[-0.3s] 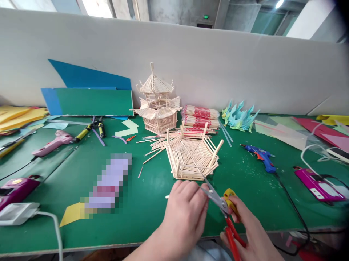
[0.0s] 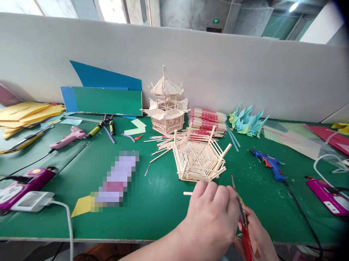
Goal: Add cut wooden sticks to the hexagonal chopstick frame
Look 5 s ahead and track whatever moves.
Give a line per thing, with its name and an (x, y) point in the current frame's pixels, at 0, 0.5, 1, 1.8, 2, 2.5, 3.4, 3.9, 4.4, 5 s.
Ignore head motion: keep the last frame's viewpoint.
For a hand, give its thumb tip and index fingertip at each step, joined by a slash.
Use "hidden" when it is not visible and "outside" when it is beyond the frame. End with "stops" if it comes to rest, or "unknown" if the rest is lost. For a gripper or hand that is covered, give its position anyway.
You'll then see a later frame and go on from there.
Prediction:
red and yellow scissors: (243, 220) (232, 216) (226, 213) (223, 223) (222, 221) (224, 218) (222, 216) (222, 207) (227, 219) (221, 217)
short wooden stick: (207, 194) (217, 193) (208, 190) (193, 192) (195, 188) (210, 190) (212, 192) (210, 183) (214, 191) (210, 191)
left hand: (233, 209)/(232, 202) (219, 197)/(225, 207) (210, 195)/(215, 205) (209, 197)/(214, 199) (207, 193)/(213, 192) (209, 192)/(214, 202) (218, 194)/(221, 212) (209, 188)/(213, 196) (214, 190)/(217, 206) (212, 191)/(221, 208)
right hand: (229, 234)/(231, 208) (228, 232)/(233, 203) (226, 235)/(227, 207) (216, 234)/(214, 215) (212, 235)/(213, 214) (224, 233)/(222, 206) (216, 227)/(223, 198) (215, 223)/(216, 198) (216, 220)/(216, 209) (214, 234)/(215, 204)

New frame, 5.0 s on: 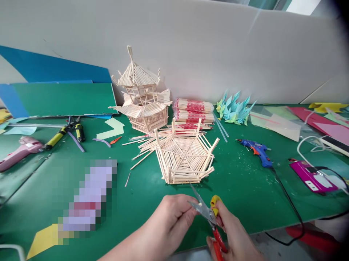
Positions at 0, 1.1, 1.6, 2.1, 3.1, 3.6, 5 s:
red and yellow scissors: (213, 220) hidden hidden (213, 203) (253, 193) (246, 166) (248, 168)
short wooden stick: (196, 205) (191, 208) (193, 195) (195, 185) (206, 190) (201, 199) (212, 176)
left hand: (198, 207)/(210, 225) (189, 210)/(194, 230) (195, 201)/(199, 213) (192, 191)/(199, 198) (208, 191)/(209, 206) (204, 202)/(210, 211) (193, 222)/(209, 218)

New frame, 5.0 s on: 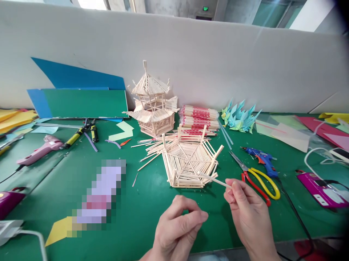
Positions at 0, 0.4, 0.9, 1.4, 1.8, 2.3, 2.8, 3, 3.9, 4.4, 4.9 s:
short wooden stick: (216, 181) (215, 180) (197, 189) (194, 182) (192, 177) (193, 176) (193, 176) (193, 175) (186, 178) (193, 167) (190, 172)
left hand: (197, 221)/(213, 218) (201, 225)/(203, 238) (207, 203)/(210, 198) (199, 182)/(201, 199) (198, 176)/(198, 195) (200, 174)/(202, 191) (200, 174)/(202, 190) (201, 175)/(203, 189) (194, 177)/(193, 200) (175, 179)/(173, 168) (180, 174)/(182, 173)
right hand: (233, 183)/(228, 184) (233, 184)/(228, 184) (219, 191)/(216, 188) (218, 186)/(219, 174) (207, 185)/(208, 171) (206, 184)/(205, 173) (206, 184)/(203, 174) (207, 183)/(204, 174) (200, 181)/(192, 176) (207, 169)/(201, 171) (203, 171)/(200, 177)

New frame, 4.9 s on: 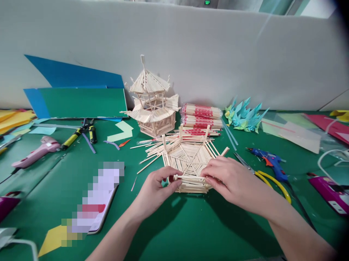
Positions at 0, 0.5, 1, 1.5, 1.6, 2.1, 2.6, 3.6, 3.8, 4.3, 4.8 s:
right hand: (207, 177)/(204, 183) (216, 171)/(207, 169) (218, 185)/(212, 178) (217, 186)/(212, 179) (217, 186)/(212, 180) (216, 185)/(213, 179) stops

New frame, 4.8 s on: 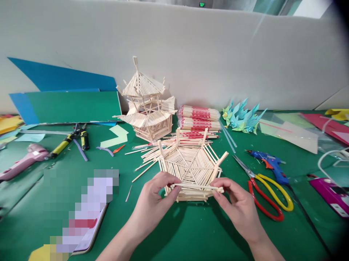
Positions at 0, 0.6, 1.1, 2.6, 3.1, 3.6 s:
red and yellow scissors: (260, 184) (260, 184) (260, 184) (245, 206) (231, 209) (230, 213)
short wooden stick: (196, 186) (193, 186) (209, 192) (209, 195) (205, 200) (203, 202)
left hand: (178, 186)/(182, 188) (179, 186)/(182, 187) (208, 209)/(215, 185) (214, 199)/(220, 200) (208, 208)/(217, 209) (204, 210)/(215, 224)
right hand: (215, 192)/(214, 188) (207, 191)/(202, 187) (217, 196)/(209, 192) (261, 232)/(245, 199) (242, 243)/(236, 200) (237, 251)/(230, 202)

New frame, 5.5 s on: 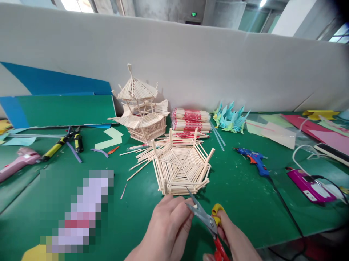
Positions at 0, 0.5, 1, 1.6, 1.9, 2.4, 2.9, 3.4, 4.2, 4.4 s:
red and yellow scissors: hidden (214, 232) (213, 233) (212, 225) (213, 227) (212, 229) (208, 223) stops
short wooden stick: (193, 207) (194, 211) (196, 220) (194, 207) (194, 209) (195, 215) (192, 203) (195, 209) (194, 205) (196, 210)
left hand: (189, 212)/(196, 224) (190, 220)/(195, 232) (192, 227)/(199, 232) (190, 213)/(197, 223) (194, 213)/(201, 223) (194, 216)/(204, 229) (187, 211)/(196, 210) (191, 216)/(199, 223) (190, 214)/(197, 216) (192, 214)/(201, 221)

